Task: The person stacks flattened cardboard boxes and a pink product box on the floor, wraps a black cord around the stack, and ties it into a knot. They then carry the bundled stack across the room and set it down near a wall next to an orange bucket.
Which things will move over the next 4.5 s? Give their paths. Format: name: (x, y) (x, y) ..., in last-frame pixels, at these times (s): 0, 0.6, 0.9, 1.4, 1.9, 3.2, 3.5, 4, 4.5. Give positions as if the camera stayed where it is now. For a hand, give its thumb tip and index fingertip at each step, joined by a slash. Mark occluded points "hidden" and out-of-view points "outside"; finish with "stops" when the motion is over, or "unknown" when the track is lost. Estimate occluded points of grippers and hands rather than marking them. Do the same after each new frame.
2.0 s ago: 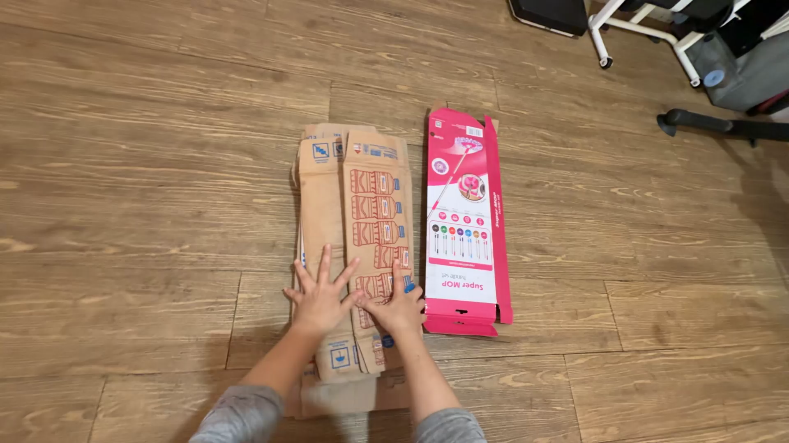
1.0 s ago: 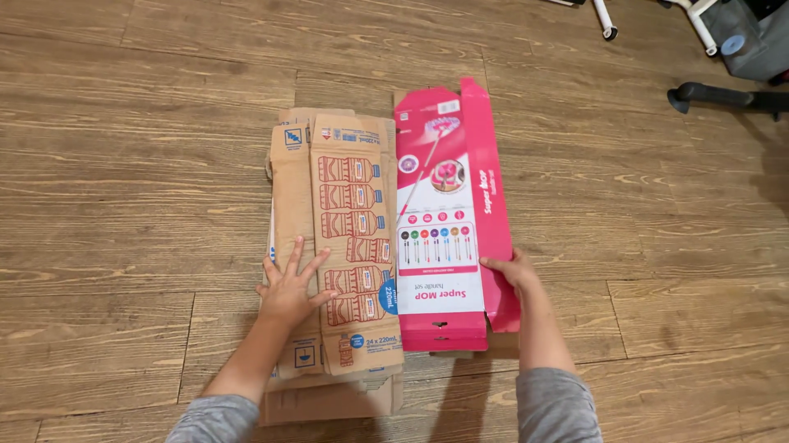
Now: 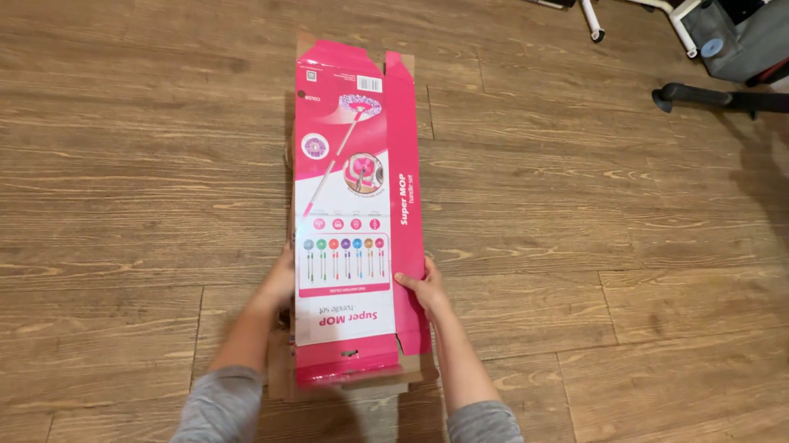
flattened pink mop box: (357, 215) (347, 216) (351, 216) (395, 229) (467, 271) (535, 348) stops
stack of flattened brown cardboard: (348, 393) (341, 389) (344, 388) (337, 390) (371, 411) (398, 381) stops
black cord: hidden hidden hidden outside outside outside outside (621, 441) (510, 347)
left hand: (309, 258)/(304, 239) (312, 250)/(278, 233) (315, 246)/(292, 247) (356, 237)/(338, 242) (417, 265)/(395, 249) (513, 372)/(522, 310) (506, 374)/(515, 315) (508, 396)/(514, 341) (497, 385)/(491, 347)
right hand: (395, 276)/(409, 256) (387, 275)/(426, 239) (393, 248)/(410, 249) (417, 280)/(423, 285) (468, 329)/(480, 336) (585, 409)/(585, 407) (700, 356)/(705, 359) (613, 261)/(609, 256) (558, 326)/(556, 300)

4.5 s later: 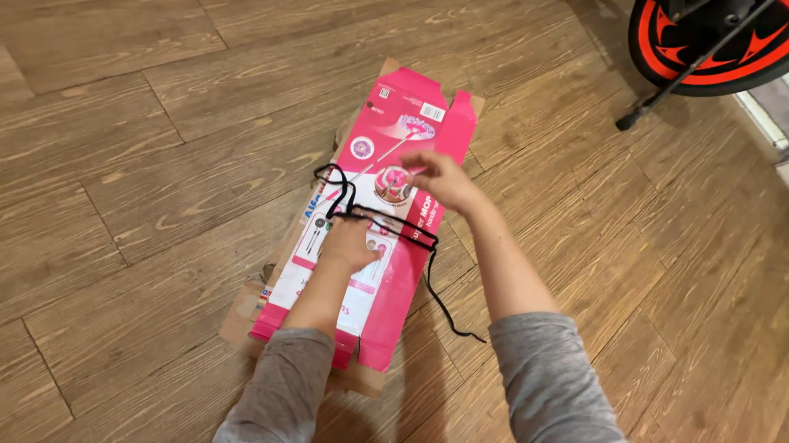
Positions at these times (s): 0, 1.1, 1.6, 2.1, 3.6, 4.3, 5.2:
flattened pink mop box: (370, 221) (370, 221) (370, 221) (370, 221) (380, 216) (408, 223) (425, 184)
stack of flattened brown cardboard: (247, 308) (247, 308) (247, 308) (247, 308) hidden (337, 361) (462, 94)
black cord: (382, 221) (377, 207) (307, 180) (295, 205) (338, 210) (348, 229) (443, 219)
left hand: (381, 257)/(368, 229) (359, 214)/(358, 211) (224, 118)/(164, 93) (378, 237)/(373, 206) (332, 204)/(304, 224) (335, 227)/(344, 238) (251, 184)/(302, 192)
right hand: (408, 183)/(401, 161) (388, 255)/(383, 235) (401, 258)/(389, 238) (402, 254)/(392, 236) (420, 240)/(411, 242) (441, 233)/(439, 222) (551, 232)/(566, 199)

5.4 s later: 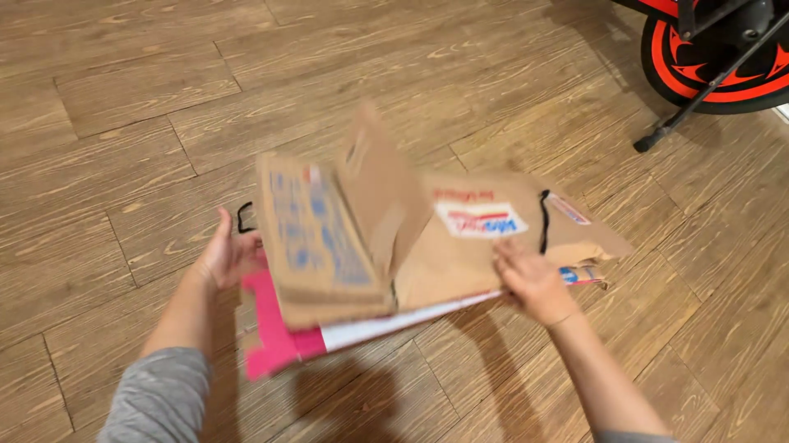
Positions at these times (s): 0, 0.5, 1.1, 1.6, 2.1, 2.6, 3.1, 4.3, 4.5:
flattened pink mop box: (370, 327) (396, 396) hidden hidden hidden hidden hidden hidden hidden
stack of flattened brown cardboard: (432, 246) (416, 303) (359, 300) (341, 274) (343, 262) (345, 259) stops
black cord: (544, 221) (285, 228) (343, 221) (396, 182) (369, 236) (359, 246) (371, 250) (366, 245) (359, 246)
left hand: (220, 208)/(280, 229) (281, 211)/(303, 243) (349, 199)/(350, 197) (404, 189)/(396, 177) (367, 264)/(362, 246) (356, 277)/(361, 276) (374, 285)/(375, 279) (330, 266)/(333, 278) (312, 245)/(318, 259)
right hand: (504, 284)/(499, 259) (475, 335)/(469, 324) (402, 346)/(381, 336) (357, 324)/(339, 308) (353, 316)/(352, 297) (381, 317)/(378, 310) (402, 272)/(398, 268) (392, 254)/(416, 218) (386, 260)/(421, 242)

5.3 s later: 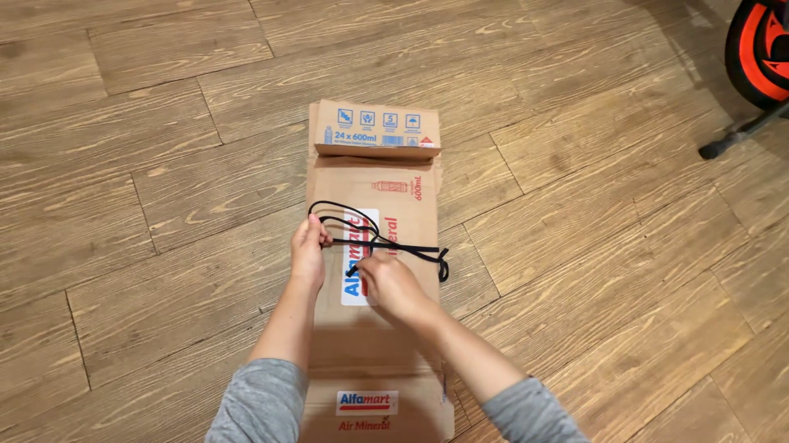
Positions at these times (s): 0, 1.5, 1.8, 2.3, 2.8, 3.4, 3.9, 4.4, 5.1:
black cord: (372, 242) (352, 236) (349, 235) (351, 236) (359, 234) (359, 235) (361, 240) (387, 239) (386, 249)
left hand: (311, 216)/(323, 233) (313, 228)/(313, 216) (247, 237)/(245, 225) (299, 238)/(301, 225) (357, 251)/(351, 246) (332, 224)/(336, 213) (311, 218)/(320, 209) (349, 248)/(349, 241) (308, 256)/(313, 244)
right hand: (365, 273)/(360, 267) (345, 241)/(349, 239) (361, 237)/(364, 238) (364, 233)/(358, 236) (365, 246)/(361, 246) (365, 246)/(360, 244) (393, 223)/(385, 226) (485, 193)/(473, 210) (515, 212)/(509, 228)

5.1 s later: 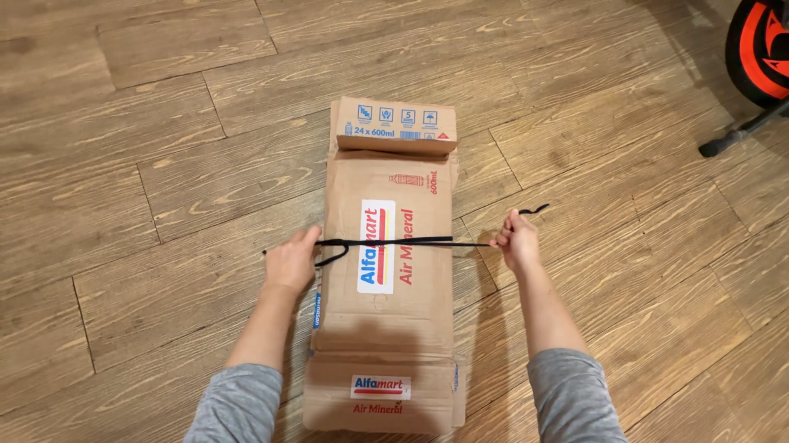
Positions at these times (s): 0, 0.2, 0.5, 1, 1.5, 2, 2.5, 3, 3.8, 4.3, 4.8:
left hand: (310, 249)/(316, 237) (307, 251)/(306, 249) (310, 234)/(314, 241) (246, 211)/(255, 205) (316, 215)/(311, 205) (355, 238)/(352, 237) (355, 232)/(353, 240) (349, 215)/(353, 226) (387, 252)/(376, 254) (387, 251)/(376, 254) (380, 254)/(374, 254)
right hand: (517, 207)/(511, 223) (507, 215)/(503, 233) (452, 263)/(464, 263) (447, 258)/(461, 271) (448, 258)/(460, 270) (452, 234)/(451, 250) (425, 206)/(408, 211) (403, 222)/(398, 227) (428, 196)/(421, 205) (407, 242)/(418, 242) (381, 235)/(381, 241)

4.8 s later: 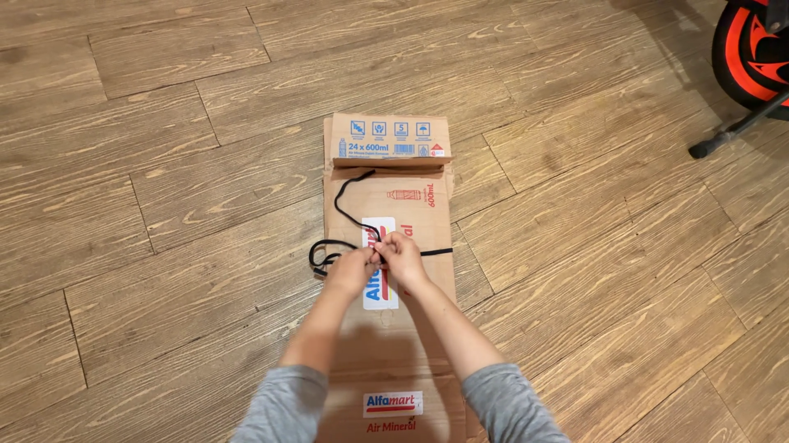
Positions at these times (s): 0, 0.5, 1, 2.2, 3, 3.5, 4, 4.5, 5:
left hand: (378, 262)/(372, 262) (381, 237)/(371, 250) (379, 236)/(378, 241) (369, 236)/(370, 241) (335, 247)/(342, 239) (328, 246)/(336, 241) (353, 226)/(355, 229) (371, 244)/(373, 218) (376, 245)/(384, 227)
right hand: (378, 243)/(378, 249) (374, 259)/(373, 258) (379, 265)/(375, 261) (381, 251)/(387, 248) (391, 254)/(398, 252) (410, 248)/(409, 246) (435, 238)/(443, 238) (396, 230)/(389, 235) (383, 240)/(382, 245)

